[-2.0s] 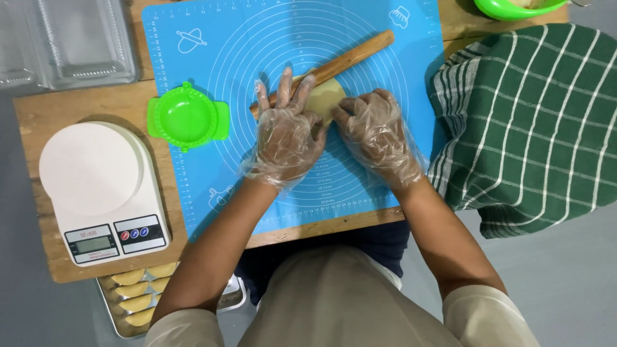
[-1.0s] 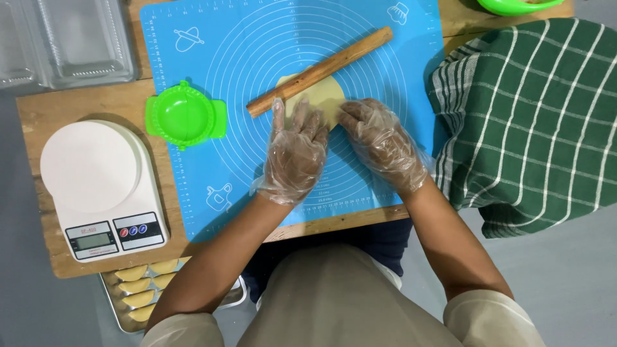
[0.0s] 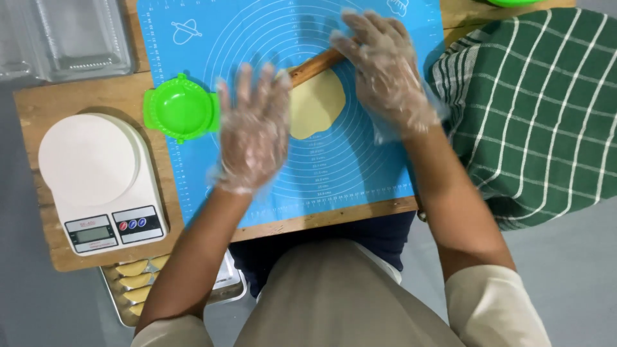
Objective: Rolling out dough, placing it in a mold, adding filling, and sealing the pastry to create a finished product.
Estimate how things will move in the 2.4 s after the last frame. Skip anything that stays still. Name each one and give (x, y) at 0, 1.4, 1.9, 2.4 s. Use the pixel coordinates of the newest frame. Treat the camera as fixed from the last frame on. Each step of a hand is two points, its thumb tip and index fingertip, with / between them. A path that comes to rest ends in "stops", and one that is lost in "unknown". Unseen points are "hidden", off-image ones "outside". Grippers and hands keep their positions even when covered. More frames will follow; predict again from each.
wooden rolling pin: (316, 66) (327, 125) (333, 136) (333, 131)
left hand: (290, 113)/(287, 80) (276, 109)/(294, 82) (299, 138)/(294, 99) (300, 130)/(292, 91)
right hand: (356, 56)/(336, 38) (357, 131)/(365, 94) (353, 150)/(366, 111) (357, 137)/(367, 99)

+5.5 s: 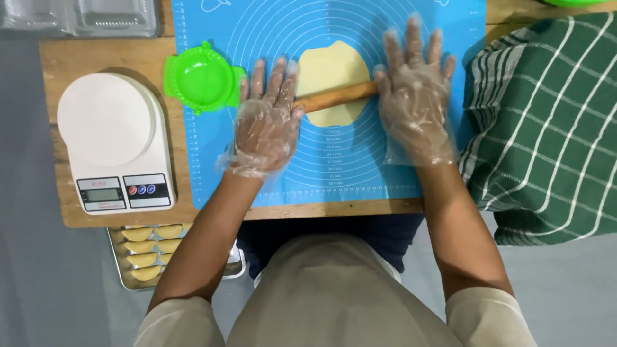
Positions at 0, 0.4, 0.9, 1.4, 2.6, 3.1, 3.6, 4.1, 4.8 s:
wooden rolling pin: (337, 96) (343, 111) (353, 121) (346, 102) (340, 45) (344, 63) (346, 65) (351, 90) (347, 113)
left hand: (301, 109)/(293, 66) (305, 136)/(304, 99) (305, 156)/(315, 120) (315, 94)/(301, 52) outside (320, 17)/outside (324, 32)/outside (331, 83)/(327, 32) (306, 118)/(306, 91)
right hand: (379, 71)/(389, 34) (383, 97)/(396, 58) (388, 129)/(408, 91) (388, 85)/(402, 52) outside (390, 4)/outside (373, 27)/outside (379, 89)/(395, 46) (380, 125)/(387, 93)

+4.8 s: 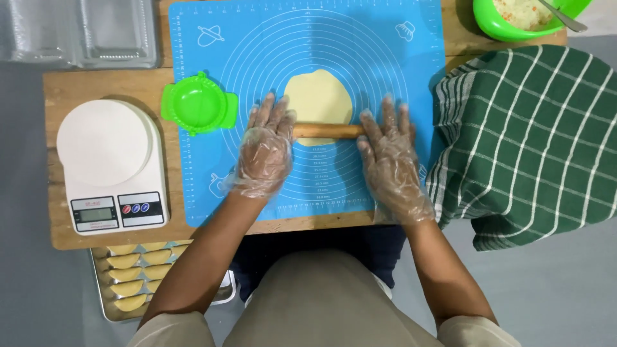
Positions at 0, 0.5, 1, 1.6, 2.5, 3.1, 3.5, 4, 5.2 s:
wooden rolling pin: (331, 131) (313, 116) (299, 87) (301, 112) (312, 135) (303, 93) (302, 82) (302, 105) (308, 151)
left hand: (294, 137)/(293, 113) (288, 119)/(270, 85) (269, 48)/(264, 15) (274, 100)/(266, 61) (277, 160)/(269, 124) (267, 60)/(245, 26) (270, 41)/(257, 7) (271, 83)/(264, 47) (267, 164)/(274, 139)
right hand: (360, 141)/(365, 112) (333, 87)/(337, 51) (323, 41)/(341, 8) (323, 97)/(339, 60) (328, 147)/(337, 111) (329, 52)/(341, 15) (326, 38)/(334, 0) (325, 86)/(335, 50) (332, 186)/(337, 148)

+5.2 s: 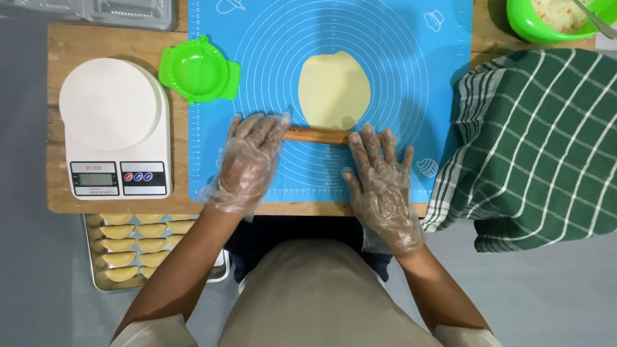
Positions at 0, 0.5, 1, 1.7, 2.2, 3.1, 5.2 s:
wooden rolling pin: (323, 136) (346, 113) (348, 65) (348, 70) (349, 87) (338, 115) (338, 90)
left hand: (278, 146)/(288, 121) (315, 103)/(320, 87) (327, 27)/outside (332, 38)/outside (331, 74)/(337, 37) (316, 126)/(305, 94) (246, 96)/(284, 42)
right hand: (345, 174)/(353, 136) (376, 125)/(384, 99) (379, 21)/outside (374, 40)/(392, 2) (374, 81)/(390, 45) (367, 113)/(374, 82) (359, 88)/(375, 46)

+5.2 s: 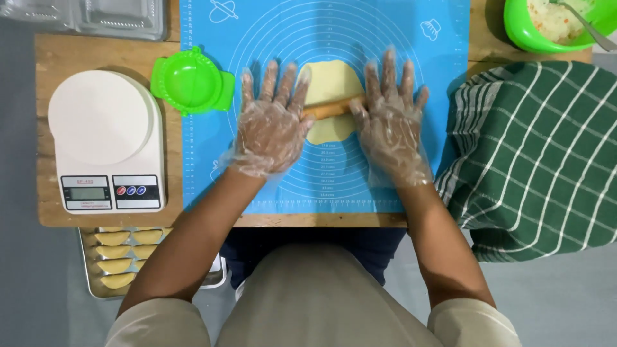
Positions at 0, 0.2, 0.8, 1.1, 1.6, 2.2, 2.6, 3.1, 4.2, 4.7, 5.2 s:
wooden rolling pin: (333, 109) (340, 131) (351, 155) (349, 156) (425, 106) (408, 98) (392, 48) stops
flat round of dough: (330, 99) (330, 99) (330, 99) (330, 99) (333, 103) (333, 105) (328, 103) (330, 109) (405, 116) (409, 124) (344, 113)
green plastic dumpling mold: (192, 81) (192, 81) (192, 81) (192, 81) (192, 81) (192, 81) (192, 81) (192, 81) (195, 74) (328, 101) (326, 96)
left hand: (238, 118)/(276, 62) (313, 158)/(324, 113) (309, 177)/(324, 147) (283, 114)/(289, 93) (313, 66)/(302, 60) (302, 65)/(293, 69) (319, 61)/(316, 56) (331, 74)/(335, 63) (221, 85)/(179, 46) (354, 113)/(336, 65) (326, 109)/(329, 111)
right hand: (354, 104)/(370, 62) (358, 148)/(380, 107) (367, 164)/(372, 134) (377, 165)/(378, 148) (435, 143)/(445, 121) (392, 106)/(399, 84) (346, 75)/(352, 38) (322, 87)/(325, 70) (413, 106)/(430, 109) (418, 113)/(438, 113) (353, 106)/(360, 93)

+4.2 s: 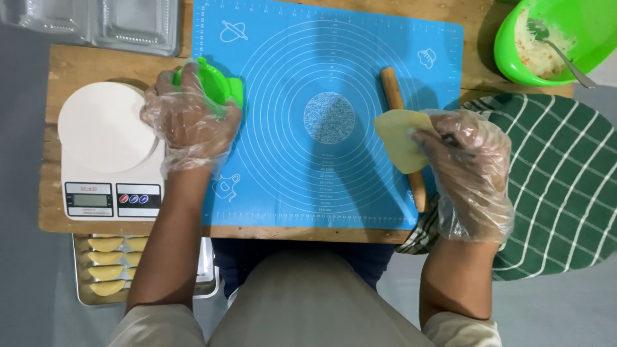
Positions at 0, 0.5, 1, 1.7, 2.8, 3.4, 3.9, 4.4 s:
flat round of dough: (405, 139) (407, 146) (348, 133) (335, 116) stops
green plastic dumpling mold: (206, 89) (332, 120) (331, 115) (331, 115) (331, 115) (331, 115) (335, 116) (338, 118)
left hand: (231, 101)/(194, 62) (356, 133)/(341, 88) (332, 130)/(334, 131) (317, 110)/(312, 103) (314, 100)/(310, 95) (313, 98)/(310, 92) (314, 102)/(310, 82) (322, 90)/(312, 94)
right hand: (413, 131)/(429, 135) (417, 139)/(436, 140) (358, 129)/(366, 118) (349, 98)/(353, 88) (349, 90)/(346, 82) (358, 80)/(356, 74) (346, 151)/(373, 104) (345, 150)/(368, 104)

